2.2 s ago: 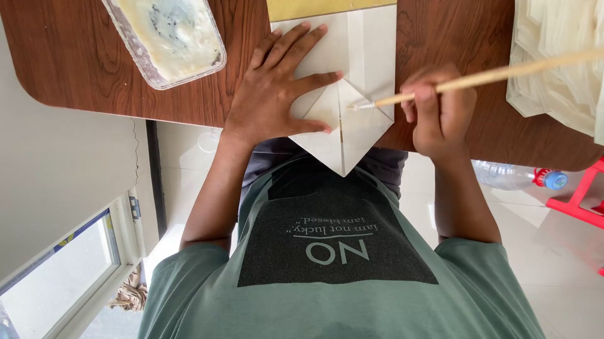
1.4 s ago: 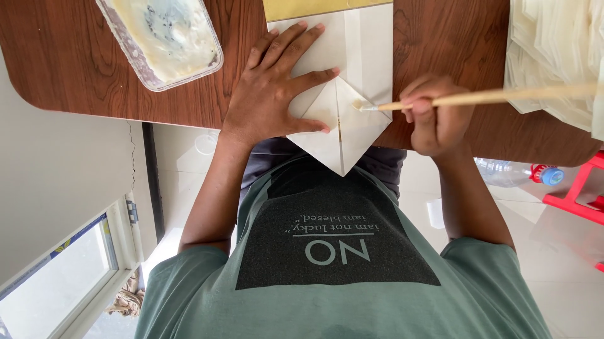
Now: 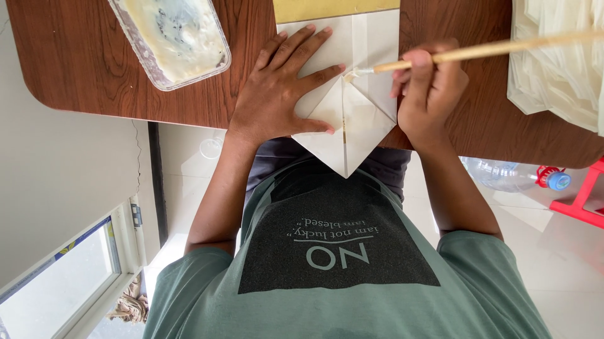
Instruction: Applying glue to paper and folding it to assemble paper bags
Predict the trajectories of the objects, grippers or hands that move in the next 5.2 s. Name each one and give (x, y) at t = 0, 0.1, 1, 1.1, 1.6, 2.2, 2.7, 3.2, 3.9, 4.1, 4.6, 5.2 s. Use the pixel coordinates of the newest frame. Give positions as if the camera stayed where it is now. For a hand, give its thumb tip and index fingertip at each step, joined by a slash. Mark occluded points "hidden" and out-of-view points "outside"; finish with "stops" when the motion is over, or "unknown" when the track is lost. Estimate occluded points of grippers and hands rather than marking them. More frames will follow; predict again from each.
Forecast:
wooden-handled glue brush: (472, 53) (475, 71) (455, 144) (451, 149) (452, 105) (213, 15) outside outside stops
left hand: (335, 131)/(344, 67) (336, 130)/(344, 65) (336, 129)/(342, 62) (335, 130)/(342, 62) (344, 133)/(342, 95) (119, 55)/(139, 45) (113, 15)/(114, 11) (224, 81)/(216, 62) (335, 76)/(336, 74) (342, 77)/(343, 77) (320, 99)/(318, 99) (314, 99)/(313, 102)
right hand: (425, 53)/(408, 61) (434, 70)/(418, 74) (407, 119)/(396, 109) (408, 127)/(400, 112) (373, 100)/(389, 91) outside outside outside (377, 91)/(378, 88) (377, 91)/(378, 89) (376, 96)/(378, 94) (378, 95)/(373, 96)

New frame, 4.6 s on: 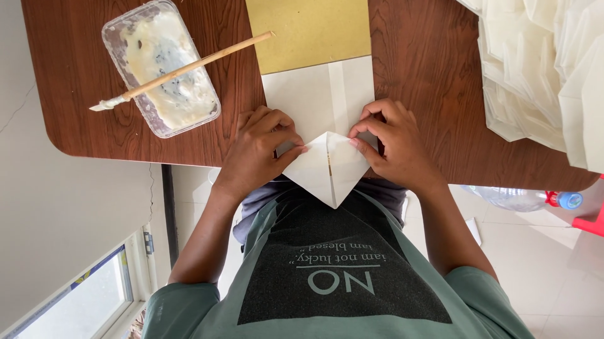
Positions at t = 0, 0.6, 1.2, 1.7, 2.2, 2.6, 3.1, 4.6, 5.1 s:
left hand: (301, 145)/(298, 147) (296, 146)/(293, 149) (291, 147)/(298, 153) (289, 148)/(297, 153) (295, 177)/(317, 170) (297, 182)/(322, 170) (298, 183)/(322, 170) (300, 185)/(305, 180) (294, 182)/(272, 147)
right hand: (353, 140)/(354, 138) (354, 139)/(349, 141) (330, 161)/(324, 153) (331, 163)/(326, 166) (335, 183)/(323, 176) (331, 185)/(328, 166) (334, 181)/(333, 162) (323, 173)/(340, 176) (333, 161)/(363, 128)

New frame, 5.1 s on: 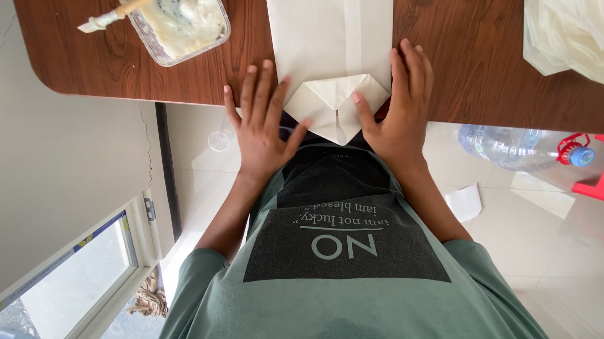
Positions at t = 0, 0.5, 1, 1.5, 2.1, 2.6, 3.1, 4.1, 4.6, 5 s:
wooden-handled glue brush: (118, 13) (118, 13) (118, 13) (118, 13) (276, 22) (313, 84) outside outside outside outside
white folded paper bag: (332, 64) (329, 71) (347, 79) (380, 11) outside stops
clear plastic glue tub: (177, 24) (177, 24) (177, 24) (177, 24) (177, 24) (177, 24) (162, 2) outside stops
left hand: (311, 118)/(287, 77) (339, 128)/(315, 83) (312, 91)/(294, 58) (220, 16)/(210, 3) (222, 13)/(210, 1) (127, 17)/outside (214, 65)/outside (191, 51)/outside (191, 53)/outside (191, 53)/outside
right hand: (357, 92)/(393, 49) (360, 88)/(389, 57) (381, 62)/(392, 37) outside (319, 23)/outside (285, 53)/(285, 43) outside outside outside (184, 5)/(206, 9)

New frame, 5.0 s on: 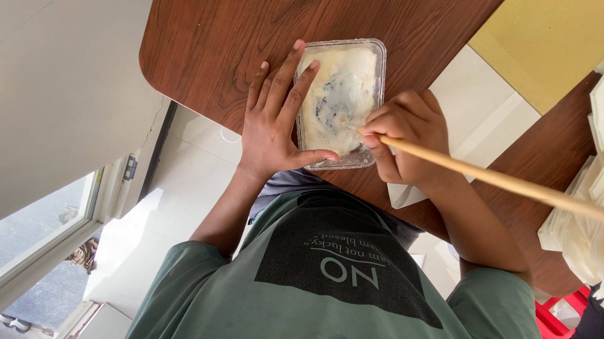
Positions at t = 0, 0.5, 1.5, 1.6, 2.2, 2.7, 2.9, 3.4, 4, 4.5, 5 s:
wooden-handled glue brush: (472, 170) (465, 142) (443, 182) (420, 182) (471, 149) (505, 126) (523, 153) (560, 192) (588, 181) (526, 217) (505, 240)
white folded paper bag: (467, 115) (467, 115) (467, 115) (467, 115) (467, 115) (467, 115) (467, 115) (467, 115) (451, 129) (431, 142) (432, 144)
clear plastic glue tub: (340, 104) (341, 106) (342, 108) (341, 108) (341, 110) (342, 125) (340, 129) (341, 134) (361, 111) stops
yellow cardboard template: (541, 45) (541, 45) (541, 45) (541, 45) (541, 45) (541, 45) (541, 45) (541, 45) (525, 82) hidden hidden
left hand: (339, 161)/(314, 65) (342, 163)/(316, 67) (341, 162)/(315, 67) (341, 163)/(315, 68) (340, 158)/(315, 69) (336, 204)/(333, 111) (343, 198)/(345, 123) (348, 185)/(333, 115) (405, 193)/(430, 168) (421, 203)/(438, 152) (419, 204)/(436, 151)
right hand: (364, 135)/(369, 132) (358, 121)/(360, 118) (358, 132)/(358, 125) (361, 124)/(361, 112) (375, 129)/(380, 130) (447, 138)/(427, 125) (463, 164)/(456, 138) (475, 209)/(465, 190) (541, 196)/(513, 184) (472, 211)/(458, 195) (438, 217)/(435, 206)

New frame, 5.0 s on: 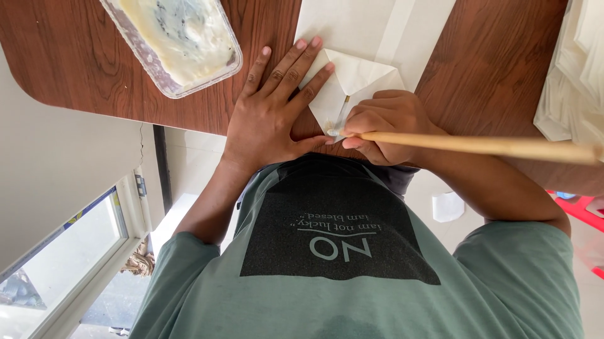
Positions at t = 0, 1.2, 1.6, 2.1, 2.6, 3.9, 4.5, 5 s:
wooden-handled glue brush: (462, 144) (454, 187) (460, 84) (446, 86) (455, 143) (491, 168) (430, 245) (461, 215)
white folded paper bag: (363, 58) (363, 63) (363, 65) (361, 65) (362, 65) (376, 85) (374, 91) (372, 94)
left hand: (342, 133)/(332, 63) (344, 139)/(329, 62) (346, 155)/(329, 62) (346, 154)/(328, 63) (346, 159)/(329, 62) (349, 109)/(370, 81) stops
right hand: (348, 141)/(352, 129) (352, 148)/(360, 134) (352, 131)/(352, 125) (342, 138)/(344, 137) (363, 105)/(364, 113) (408, 155)/(393, 151) (380, 188)/(379, 173) (377, 170)/(374, 164)

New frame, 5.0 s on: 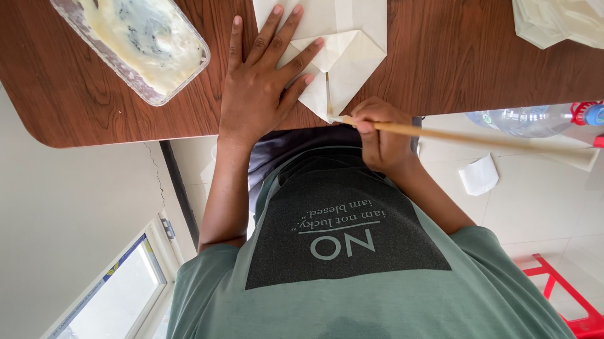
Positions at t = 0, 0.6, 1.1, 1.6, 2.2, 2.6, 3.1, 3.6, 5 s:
wooden-handled glue brush: (458, 137) (460, 134) (462, 136) (456, 97) (447, 61) (460, 149) (457, 113) (462, 92) (225, 56)
white folded paper bag: (328, 44) (329, 46) (329, 48) (329, 47) (327, 49) (327, 45) (329, 46) (329, 48) outside
left hand: (314, 71)/(324, 37) (314, 72)/(323, 38) (314, 71)/(323, 39) (314, 71)/(323, 39) (313, 70)/(322, 37) (314, 71)/(322, 37) (315, 70)/(322, 34) (315, 71)/(321, 34) (157, 116)/(158, 112)
right hand: (360, 121)/(357, 118) (389, 121)/(379, 114) (385, 126)/(371, 117) (375, 113)/(361, 112) (390, 79)/(374, 86) (385, 120)/(377, 108) (372, 111)/(364, 104) (387, 105)/(372, 108) (271, 27)/outside

